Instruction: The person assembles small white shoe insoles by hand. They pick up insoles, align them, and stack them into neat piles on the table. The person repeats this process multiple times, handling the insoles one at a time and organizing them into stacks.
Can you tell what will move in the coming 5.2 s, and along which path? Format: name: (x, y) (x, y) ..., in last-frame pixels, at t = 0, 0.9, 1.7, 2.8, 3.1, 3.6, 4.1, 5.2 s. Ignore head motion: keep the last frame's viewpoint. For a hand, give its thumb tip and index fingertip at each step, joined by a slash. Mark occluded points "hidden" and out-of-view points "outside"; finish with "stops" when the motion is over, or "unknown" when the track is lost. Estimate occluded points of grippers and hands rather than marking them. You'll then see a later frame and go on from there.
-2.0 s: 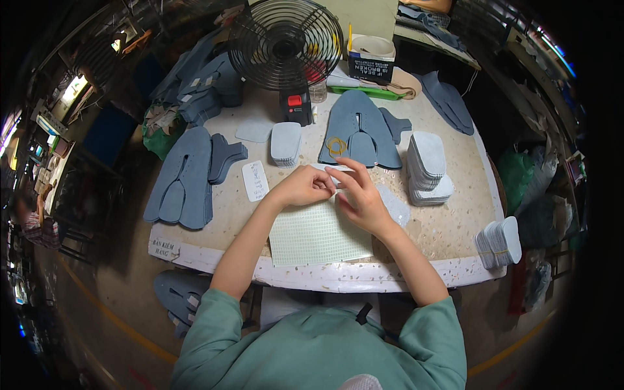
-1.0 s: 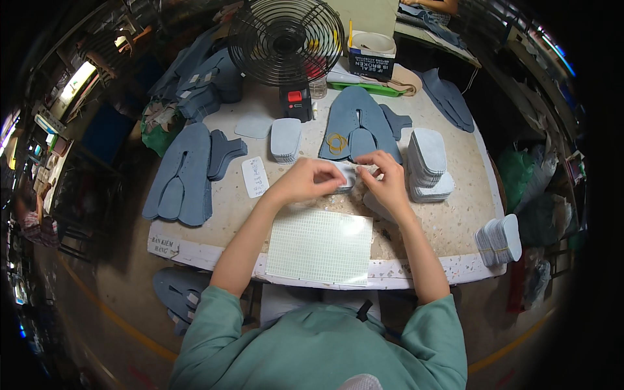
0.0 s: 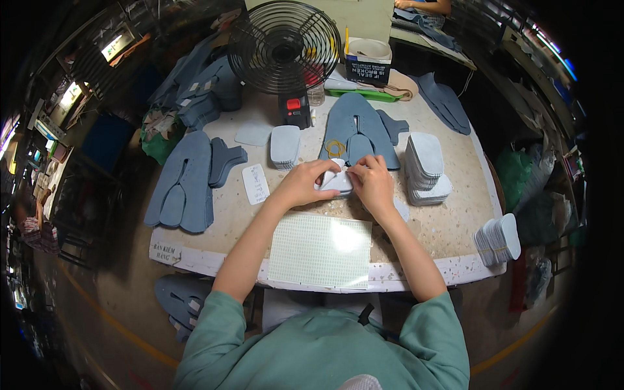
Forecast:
pale green sticker sheet: (321, 250) (321, 250) (321, 250) (321, 250) (321, 250) (321, 250) (321, 250) (316, 215)
stack of white insoles: (335, 179) (334, 178) (333, 174) (333, 174) (330, 171) (335, 183) (389, 208) (398, 201)
left hand: (330, 188)/(337, 172) (334, 191)/(337, 172) (334, 190)/(335, 172) (332, 194)/(338, 177) (331, 192)/(334, 176) (330, 168)/(329, 155) (329, 226)/(328, 210) (320, 184)/(321, 182)
right hand: (353, 176)/(351, 169) (355, 175)/(349, 152) (352, 182)/(349, 153) (349, 184)/(339, 146) (357, 173)/(357, 147) (357, 170)/(349, 163) (413, 215)/(414, 206) (336, 177)/(333, 171)

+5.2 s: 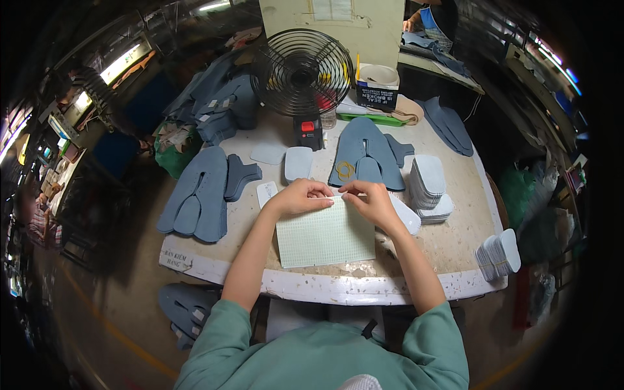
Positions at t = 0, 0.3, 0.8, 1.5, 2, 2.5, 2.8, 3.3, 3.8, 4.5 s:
pale green sticker sheet: (326, 231) (325, 233) (326, 235) (318, 267) stops
stack of white insoles: (402, 215) (402, 215) (402, 215) (402, 215) (402, 215) (402, 215) (402, 215) (402, 215) (397, 223) (351, 193)
thin stack of white insoles: (337, 204) (337, 204) (337, 204) (337, 204) (344, 205) (342, 201) (342, 201) (344, 203) (342, 205) (350, 219)
left hand: (330, 202)/(331, 200) (330, 203)/(329, 204) (330, 205)/(332, 205) (333, 198)/(329, 202) (337, 212)/(341, 196) (340, 206)/(343, 190) (337, 215)/(341, 199) (336, 220)/(342, 201) (334, 218)/(345, 203) (349, 215)/(345, 183)
right hand: (346, 196)/(343, 190) (343, 202)/(344, 198) (339, 205)/(337, 196) (356, 200)/(358, 198) (364, 195)/(363, 194) (360, 200)/(359, 191) (363, 194)/(361, 187) (371, 192)/(378, 175) (380, 239)/(387, 203) (350, 217)/(356, 172)

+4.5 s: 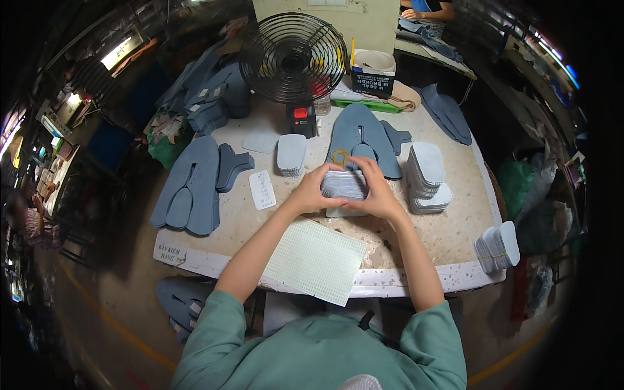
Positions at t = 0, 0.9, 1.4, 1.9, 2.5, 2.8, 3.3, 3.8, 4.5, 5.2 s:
stack of white insoles: (344, 184) (336, 191) (329, 171) (316, 150) (259, 131) (310, 161) (390, 198) (473, 256) stops
tall stack of white insoles: (426, 168) (426, 168) (426, 168) (426, 168) (426, 168) (426, 168) (426, 168) (426, 168) (425, 163) (384, 157)
yellow rubber band: hidden (339, 157) (356, 138) (317, 135) (262, 134) (307, 163) (385, 198) (470, 257) (472, 262) (472, 262)
left hand: (344, 205)/(340, 171) (333, 207)/(334, 170) (332, 186)/(326, 156) (299, 158)/(320, 150) (244, 139)/(268, 129) (303, 165)/(307, 148) (326, 172)/(329, 162) (325, 166)/(329, 166) (326, 168)/(329, 169) (307, 151)/(312, 154)
right hand: (345, 207)/(351, 160) (349, 168)/(344, 161) (356, 133)/(355, 130) (349, 153)/(326, 138) (390, 122)/(345, 111) (323, 177)/(319, 135) (397, 191)/(406, 170) (487, 259)/(483, 265) (414, 178)/(426, 153) (391, 181)/(394, 150)

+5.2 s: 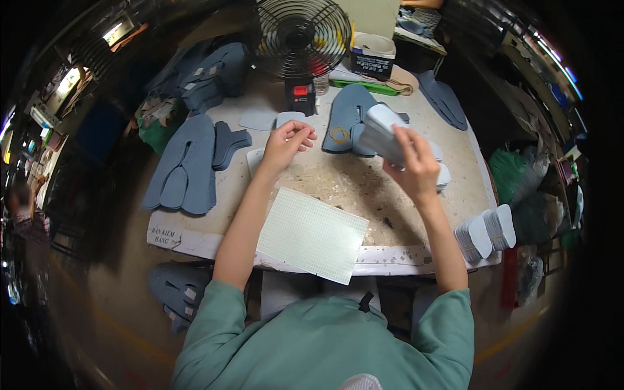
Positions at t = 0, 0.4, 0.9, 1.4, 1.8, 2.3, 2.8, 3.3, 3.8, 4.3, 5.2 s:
pale green sticker sheet: (312, 234) (312, 234) (334, 221) (353, 202) (349, 205) (349, 205) (350, 206) (349, 211) (335, 230) stops
tall stack of white insoles: (386, 135) (334, 158) (340, 153) (340, 153) (340, 153) (340, 153) (340, 153) (340, 153) (340, 153) (340, 160) (344, 154)
left hand: (307, 128)/(312, 131) (292, 123)/(296, 125) (339, 182)/(343, 178) (339, 174)/(338, 169) (333, 170)/(334, 170) (335, 171)/(335, 171) (336, 173)/(336, 173) (339, 179)/(339, 179) (322, 190)/(321, 190) (340, 171)/(347, 145) (342, 164)/(344, 143)
right hand: (391, 160)/(396, 128) (347, 181)/(338, 162) (346, 194)/(344, 189) (364, 168)/(362, 166) (362, 168)/(363, 163) (361, 168)/(363, 165) (359, 170)/(358, 150) (358, 176)/(356, 146) (357, 173)/(359, 142) (355, 159)/(356, 156) (356, 159)/(354, 136)

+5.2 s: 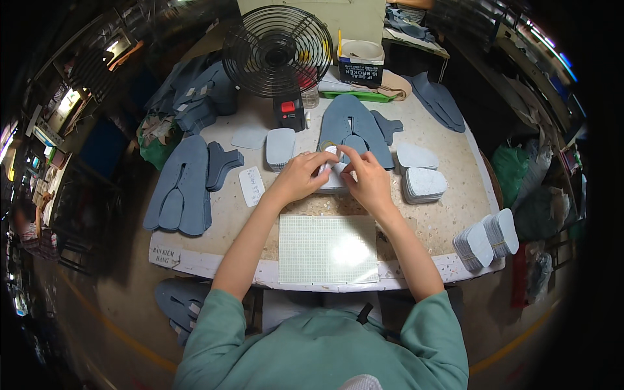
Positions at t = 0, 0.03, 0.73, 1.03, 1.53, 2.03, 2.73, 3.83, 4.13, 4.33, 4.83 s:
tall stack of white insoles: (332, 170) (332, 170) (331, 169) (330, 168) (331, 167) (331, 165) (332, 167) (326, 164) (330, 171) (334, 171) (378, 180)
left hand: (332, 180)/(334, 158) (333, 181)/(334, 159) (330, 183)/(335, 164) (331, 178)/(335, 160) (328, 177)/(336, 163) (330, 180)/(337, 165) (334, 196)/(338, 169) (330, 186)/(332, 167) (331, 184)/(335, 158) (327, 182)/(328, 164) (305, 230)/(306, 217)
right hand: (347, 173)/(343, 150) (347, 171)/(343, 148) (350, 169)/(346, 142) (349, 176)/(345, 139) (349, 174)/(348, 143) (349, 174)/(341, 133) (348, 174)/(353, 159) (358, 158)/(358, 144) (356, 150)/(342, 151) (345, 161)/(340, 153) (386, 169)/(381, 162)

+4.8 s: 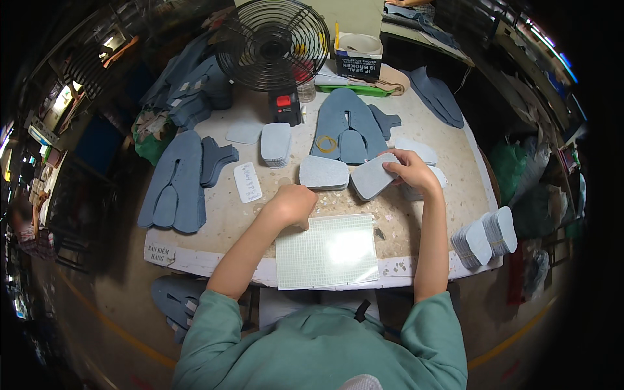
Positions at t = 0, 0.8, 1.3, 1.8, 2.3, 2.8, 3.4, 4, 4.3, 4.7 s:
pale green sticker sheet: (327, 252) (336, 209) (341, 212) (338, 211) (336, 208) (335, 214) (343, 208) (346, 213) (350, 216) (343, 225)
left hand: (301, 227)/(302, 213) (321, 178)/(321, 175) (327, 181)/(327, 180) (325, 175)/(326, 177) (324, 177)/(324, 179) (328, 178)/(328, 180) (323, 175)/(323, 177) (325, 182)/(329, 182) (325, 185)/(330, 186) (310, 199)/(312, 201)
right hand: (384, 164)/(378, 157) (344, 173)/(342, 170) (337, 180)/(337, 173) (335, 178)/(338, 174) (339, 176)/(341, 169) (335, 180)/(338, 168) (339, 175)/(338, 154) (339, 181)/(333, 149) (333, 186)/(320, 158) (355, 160)/(352, 148)

